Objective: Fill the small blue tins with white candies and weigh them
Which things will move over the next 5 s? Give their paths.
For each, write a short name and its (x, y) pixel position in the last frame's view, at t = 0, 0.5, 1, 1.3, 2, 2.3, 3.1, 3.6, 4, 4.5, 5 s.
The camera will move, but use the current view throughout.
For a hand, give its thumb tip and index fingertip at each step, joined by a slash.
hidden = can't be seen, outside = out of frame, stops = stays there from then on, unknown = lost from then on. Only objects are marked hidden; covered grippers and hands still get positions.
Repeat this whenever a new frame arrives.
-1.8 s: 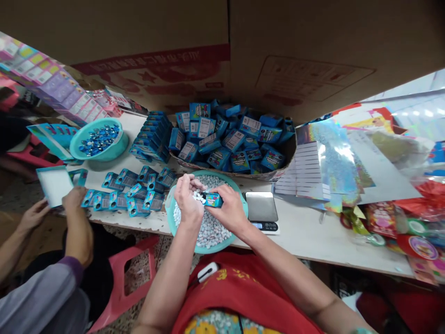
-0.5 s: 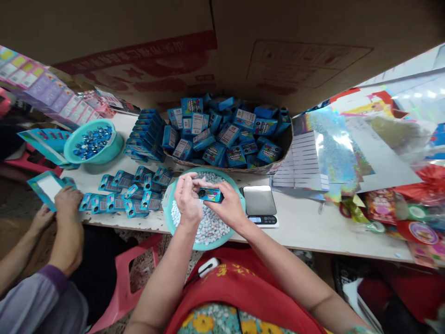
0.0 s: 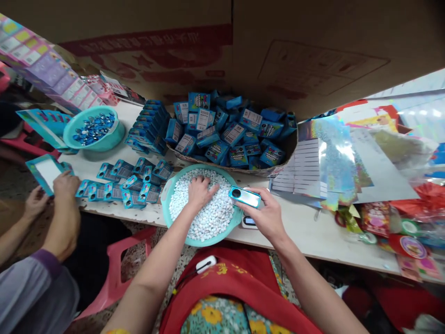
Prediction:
small blue candy tin: (245, 197) (222, 195) (209, 199) (209, 195) (208, 190) (211, 193) (264, 191) (273, 193) (266, 196) (259, 199) (259, 199)
small blue candy tin: (207, 136) (207, 136) (207, 136) (207, 136) (207, 136) (207, 136) (207, 136) (211, 136) (274, 183) (246, 205) (216, 204)
left hand: (216, 185)/(211, 183) (193, 175)/(194, 182) (183, 169)/(187, 179) (186, 168)/(188, 180) (188, 165)/(189, 171) (189, 163)/(190, 171) (201, 161)/(199, 156) (216, 144)/(209, 133) (225, 222)/(225, 202) (211, 200)/(211, 194) (187, 180)/(193, 182)
right hand: (240, 203)/(245, 193) (219, 201)/(222, 192) (203, 203)/(206, 193) (205, 202)/(207, 192) (207, 198)/(208, 189) (207, 198)/(207, 189) (257, 192)/(263, 187) (269, 194)/(284, 181) (272, 183)/(271, 178) (248, 202)/(246, 193) (212, 210)/(214, 199)

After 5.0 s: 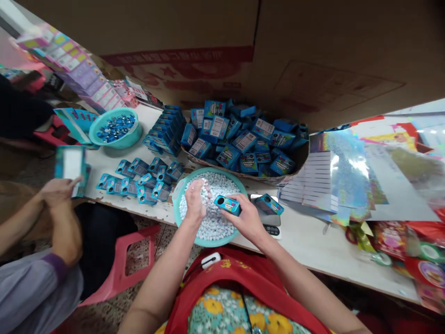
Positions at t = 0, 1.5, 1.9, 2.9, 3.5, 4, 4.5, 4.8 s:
small blue candy tin: (227, 204) (220, 201) (219, 202) (249, 196) (228, 202) (215, 195) (216, 194) (213, 197)
left hand: (202, 179)/(206, 182) (205, 173)/(209, 181) (203, 173)/(204, 173) (228, 192)/(225, 187) (202, 175)/(205, 181) (200, 168)/(201, 176) (207, 169)/(207, 175) (200, 167)/(203, 173)
right hand: (224, 210)/(226, 199) (215, 207)/(216, 195) (213, 206)/(215, 194) (244, 203)/(249, 190) (223, 206)/(225, 195) (213, 200)/(213, 190) stops

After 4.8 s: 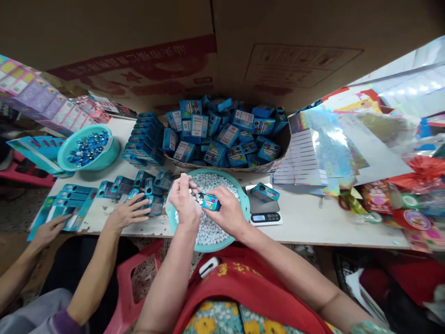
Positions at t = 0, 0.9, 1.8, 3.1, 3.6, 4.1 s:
small blue candy tin: (265, 193) (265, 193) (225, 200) (272, 196) stops
small blue candy tin: (208, 201) (312, 214) (307, 212) stops
left hand: (185, 174)/(191, 180) (195, 182)/(201, 186) (203, 174)/(208, 184) (197, 205)/(197, 205) (210, 199)/(208, 199) (227, 192)/(226, 190)
right hand: (206, 206)/(204, 195) (313, 214)/(322, 209) (221, 207)/(224, 194) (317, 208)/(322, 198) (351, 219)/(350, 214) (344, 222)/(341, 218)

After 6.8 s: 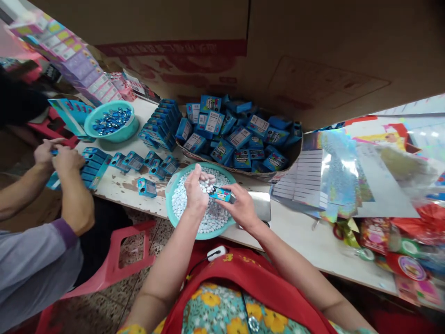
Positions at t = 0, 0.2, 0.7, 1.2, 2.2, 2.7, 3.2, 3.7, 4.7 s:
small blue candy tin: (221, 194) (216, 192) (220, 191) (263, 201) stops
small blue candy tin: (222, 152) (222, 152) (222, 152) (224, 150) (212, 179) (260, 190) (256, 199) (252, 209) (212, 198)
left hand: (196, 165)/(200, 179) (193, 164)/(199, 177) (196, 161)/(201, 173) (227, 157)/(220, 141) (208, 178)/(211, 172) (214, 200)/(207, 188) (208, 192)/(206, 190) (190, 182)/(193, 183) (194, 167)/(197, 174)
right hand: (216, 201)/(220, 189) (213, 199)/(217, 187) (219, 196)/(222, 185) (266, 202)/(270, 196) (239, 199)/(240, 188) (270, 196)/(273, 188) unknown

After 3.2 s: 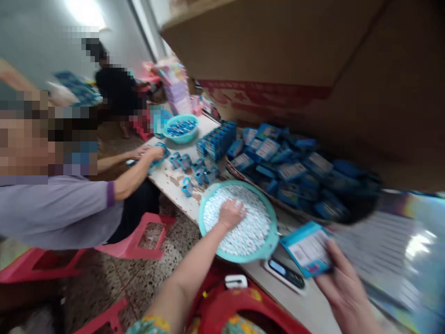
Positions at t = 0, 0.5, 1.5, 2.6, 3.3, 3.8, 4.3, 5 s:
small blue candy tin: (305, 241) (297, 249) (253, 216) (251, 211) (275, 225) (272, 222) (250, 213) (250, 210)
left hand: (245, 211)/(244, 209) (233, 194)/(235, 196) (248, 181)/(247, 188) (249, 180)/(248, 185) (251, 193)/(249, 191) (244, 194)/(242, 198) (245, 182)/(242, 190) (246, 171)/(246, 184)

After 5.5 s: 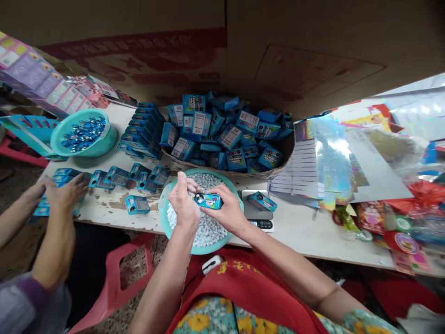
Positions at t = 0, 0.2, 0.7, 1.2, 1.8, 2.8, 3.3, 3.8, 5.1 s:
small blue candy tin: (262, 202) (262, 202) (262, 202) (262, 202) (226, 198) (223, 196) (268, 202) (262, 202) (262, 202)
small blue candy tin: (208, 200) (208, 200) (287, 208) (299, 216) stops
small blue candy tin: (230, 136) (230, 136) (230, 136) (230, 136) (230, 136) (230, 136) (230, 136) (237, 140) (339, 246)
left hand: (179, 175)/(190, 194) (184, 175)/(193, 195) (194, 184)/(197, 197) (207, 196)/(206, 196) (196, 184)/(210, 186) (209, 191)/(204, 184) (218, 167)/(212, 158) (246, 152)/(234, 131) (221, 193)/(218, 192)
right hand: (202, 209)/(204, 197) (203, 209)/(204, 197) (284, 215)/(294, 200) (290, 219)/(312, 211) (225, 207)/(226, 195) (221, 205)/(224, 193) (272, 207)/(274, 201) (294, 220)/(304, 205) (352, 253)/(347, 247)

